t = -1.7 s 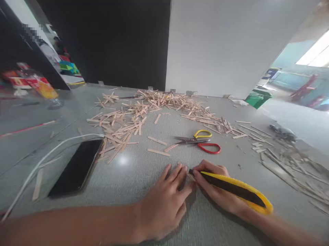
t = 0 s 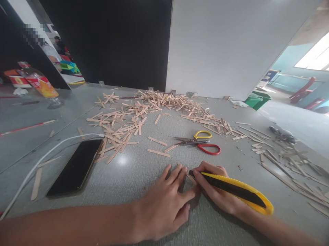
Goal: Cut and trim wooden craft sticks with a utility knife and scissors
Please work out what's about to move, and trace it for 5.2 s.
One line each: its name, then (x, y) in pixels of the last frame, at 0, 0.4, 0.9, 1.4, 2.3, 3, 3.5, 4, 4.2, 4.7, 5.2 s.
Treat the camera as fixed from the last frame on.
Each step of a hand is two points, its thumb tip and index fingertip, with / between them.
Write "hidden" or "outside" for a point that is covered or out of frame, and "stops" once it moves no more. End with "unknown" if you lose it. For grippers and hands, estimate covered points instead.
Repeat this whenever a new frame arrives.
yellow and black utility knife: (232, 187) (234, 191) (238, 194) (232, 187) (231, 188) (231, 190) (233, 193) (235, 195) (236, 195) (233, 190) (232, 189)
left hand: (190, 205)/(196, 190) (192, 209)/(198, 187) (191, 209)/(201, 184) (191, 209)/(196, 188) (191, 210)/(196, 187) (193, 219)/(198, 188) (193, 220)/(199, 188) (192, 220)/(203, 184) (192, 219)/(202, 184) (192, 221)/(200, 187) (192, 221)/(199, 185)
right hand: (194, 171)/(197, 181) (195, 173)/(200, 186) (196, 174)/(202, 187) (193, 172)/(196, 180) (193, 172)/(195, 180) (193, 173)/(199, 184) (194, 175)/(202, 186) (195, 175)/(203, 187) (196, 176)/(203, 188) (195, 172)/(199, 182) (194, 171)/(200, 182)

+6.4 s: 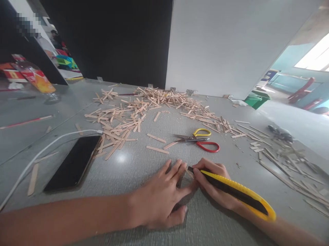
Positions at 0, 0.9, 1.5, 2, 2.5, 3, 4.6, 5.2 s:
yellow and black utility knife: (232, 187) (230, 185) (230, 190) (232, 189) (234, 189) (236, 192) (212, 165) (259, 170)
wooden craft stick: (190, 175) (189, 174) (190, 175) (190, 176) (191, 176) (191, 177) hidden (200, 143)
left hand: (188, 211)/(201, 178) (190, 212)/(201, 178) (193, 220)/(199, 180) (191, 218)/(200, 182) (192, 219)/(201, 183) (192, 218)/(203, 182) (163, 181)/(173, 173) (187, 151)/(176, 173)
right hand: (194, 170)/(195, 178) (192, 169)/(195, 178) (193, 170)/(199, 181) (193, 171)/(202, 183) (194, 171)/(201, 184) (196, 173)/(203, 186) (217, 154)/(212, 136) (256, 174)/(245, 149)

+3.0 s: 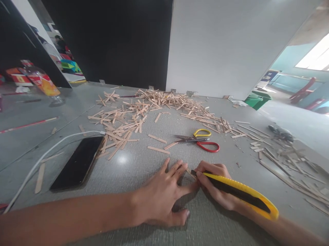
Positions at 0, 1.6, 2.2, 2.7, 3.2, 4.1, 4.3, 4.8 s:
yellow and black utility knife: (235, 189) (211, 164) (254, 166) (242, 173) (232, 179) (206, 177) stops
wooden craft stick: (192, 176) hidden (198, 141) (202, 155) (198, 157) (186, 179) stops
left hand: (193, 216)/(203, 180) (165, 179)/(174, 172) (185, 148)/(176, 169) (191, 160)/(176, 184) (187, 160)/(171, 180) (182, 178)/(173, 187) (179, 179)/(172, 187) (179, 181)/(173, 189)
right hand: (196, 172)/(204, 184) (216, 153)/(211, 135) (252, 170)/(240, 146) unknown

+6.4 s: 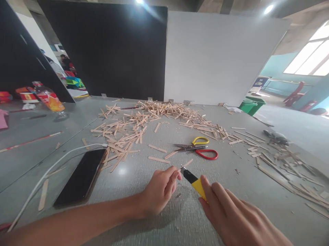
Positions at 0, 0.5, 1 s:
right hand: (216, 204)/(200, 184) (212, 192)/(202, 177) (220, 188)/(204, 176)

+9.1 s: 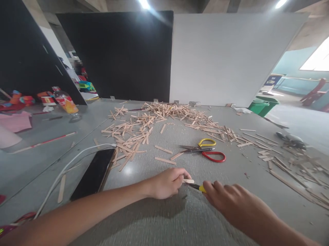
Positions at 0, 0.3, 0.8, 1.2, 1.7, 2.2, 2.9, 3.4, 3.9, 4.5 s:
yellow and black utility knife: (205, 190) (207, 185) (205, 188) (206, 184) (204, 186) (210, 185) (246, 185) (248, 186) (249, 188) (242, 183)
wooden craft stick: (188, 181) (189, 183) (188, 183) (188, 184) (188, 183) (190, 182) (200, 154) (199, 161) (204, 168) (201, 168)
left hand: (187, 177)/(192, 185) (187, 177)/(191, 185) (187, 178)/(192, 186) (186, 177)/(192, 185) (186, 177)/(191, 185) (188, 177)/(194, 182) (185, 165)/(188, 175) (182, 169)/(186, 179) (185, 186)/(188, 192) (184, 191)/(194, 194)
right hand: (214, 190)/(210, 195) (207, 185)/(211, 192) (209, 186)/(211, 193) (207, 185)/(209, 188) (212, 186)/(209, 189) (207, 185)/(215, 190) (255, 197)/(235, 168) unknown

